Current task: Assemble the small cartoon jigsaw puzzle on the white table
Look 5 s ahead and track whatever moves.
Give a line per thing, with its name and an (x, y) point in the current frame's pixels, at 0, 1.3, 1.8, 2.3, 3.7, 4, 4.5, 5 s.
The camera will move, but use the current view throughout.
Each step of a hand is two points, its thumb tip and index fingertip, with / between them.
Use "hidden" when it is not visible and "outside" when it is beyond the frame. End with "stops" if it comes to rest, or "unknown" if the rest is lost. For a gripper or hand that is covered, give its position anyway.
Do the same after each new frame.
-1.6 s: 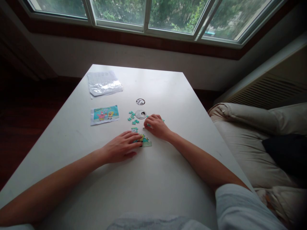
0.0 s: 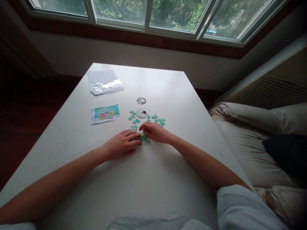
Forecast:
small teal jigsaw piece: hidden hidden hidden (160, 126) (159, 124) (159, 125) (148, 128) (143, 130)
right hand: (147, 134)/(140, 132) (145, 130)/(139, 130) (142, 130)/(140, 129) (160, 121)/(158, 121) (161, 126)/(159, 124) (161, 127)/(159, 124) (150, 131)/(149, 128) (146, 131)/(143, 131)

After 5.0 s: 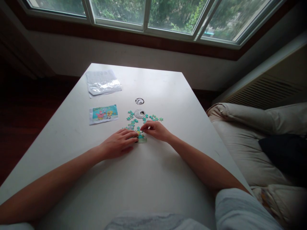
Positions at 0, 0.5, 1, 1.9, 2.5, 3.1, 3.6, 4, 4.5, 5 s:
small teal jigsaw piece: hidden hidden hidden (153, 118) (153, 119) (143, 126) (145, 126) (144, 130) stops
right hand: (144, 131)/(142, 131) (143, 131)/(141, 131) (142, 132)/(141, 131) (152, 118)/(152, 116) (153, 120)/(152, 119) (146, 125)/(143, 125) (146, 125)/(145, 124) (144, 129)/(143, 128) (146, 132)/(142, 131) (144, 131)/(140, 131)

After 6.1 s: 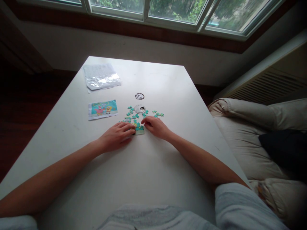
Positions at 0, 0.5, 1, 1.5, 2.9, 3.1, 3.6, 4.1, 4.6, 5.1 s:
partly assembled cartoon jigsaw: (131, 126) (131, 126) (133, 128) (132, 131) (127, 139) (127, 139) (125, 140) (125, 139) (127, 138) (131, 131)
small teal jigsaw piece: (142, 125) (142, 127) (143, 125) (144, 123) (119, 132) (119, 132) (119, 133) (119, 132) (122, 129) hidden
left hand: (130, 138)/(136, 134) (131, 139)/(135, 134) (134, 144)/(140, 138) (144, 153)/(148, 141) (137, 165)/(140, 150) (136, 164)/(139, 150) (134, 162)/(138, 150) (133, 161)/(137, 150) (132, 160)/(137, 150) (130, 157)/(136, 148)
right hand: (146, 125)/(142, 125) (145, 129)/(142, 127) (144, 126)/(144, 123) (144, 124)/(145, 122) (122, 132)/(120, 132) (122, 132)/(120, 132) (119, 135)/(121, 132) (119, 135)/(120, 130) (123, 128)/(122, 129) (164, 107)/(161, 106)

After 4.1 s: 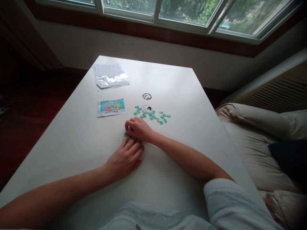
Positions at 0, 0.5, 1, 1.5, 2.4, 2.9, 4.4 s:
partly assembled cartoon jigsaw: (131, 138) (134, 137) (138, 130) (137, 129) (138, 130) (142, 136) (143, 138)
small green jigsaw piece: (161, 113) (161, 113) (161, 113) (161, 113) (163, 112) (144, 120) (140, 125)
right hand: (126, 134)/(127, 129) (130, 127)/(129, 128) (171, 108)/(168, 108) (170, 116)/(169, 114) (165, 113)/(166, 111) (145, 122)/(143, 120) (140, 126)/(141, 125)

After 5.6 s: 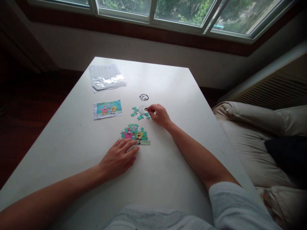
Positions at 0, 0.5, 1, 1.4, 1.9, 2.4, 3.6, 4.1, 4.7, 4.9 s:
partly assembled cartoon jigsaw: (133, 135) (131, 134) (129, 133) (125, 133) (125, 130) (128, 127) stops
left hand: (133, 156)/(138, 149) (133, 155)/(139, 148) (133, 153)/(138, 145) (134, 154)/(139, 142) (135, 151)/(140, 138) (140, 144)/(144, 134) (143, 152)/(146, 141) stops
right hand: (150, 112)/(147, 112) (146, 131)/(152, 130) (144, 135)/(151, 135) (141, 125)/(148, 127) (159, 106)/(161, 111) (160, 109)/(161, 113) (159, 110)/(160, 114) (158, 111)/(159, 114) (148, 115)/(148, 113) (148, 115)/(146, 112)

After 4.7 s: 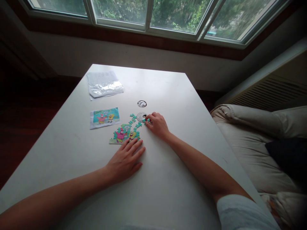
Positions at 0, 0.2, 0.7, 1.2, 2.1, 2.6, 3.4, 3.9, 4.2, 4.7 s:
small teal jigsaw piece: hidden hidden (145, 125) (145, 125) (145, 125) (144, 126) (143, 130) (142, 131) (141, 134) hidden
right hand: (146, 122)/(146, 120) (146, 122)/(144, 119) (152, 117)/(151, 118) (159, 113)/(158, 115) (158, 114)/(157, 116) (142, 127)/(140, 125) (144, 129)/(143, 127) (142, 133)/(142, 130) (142, 132)/(142, 133) (137, 121)/(135, 117)

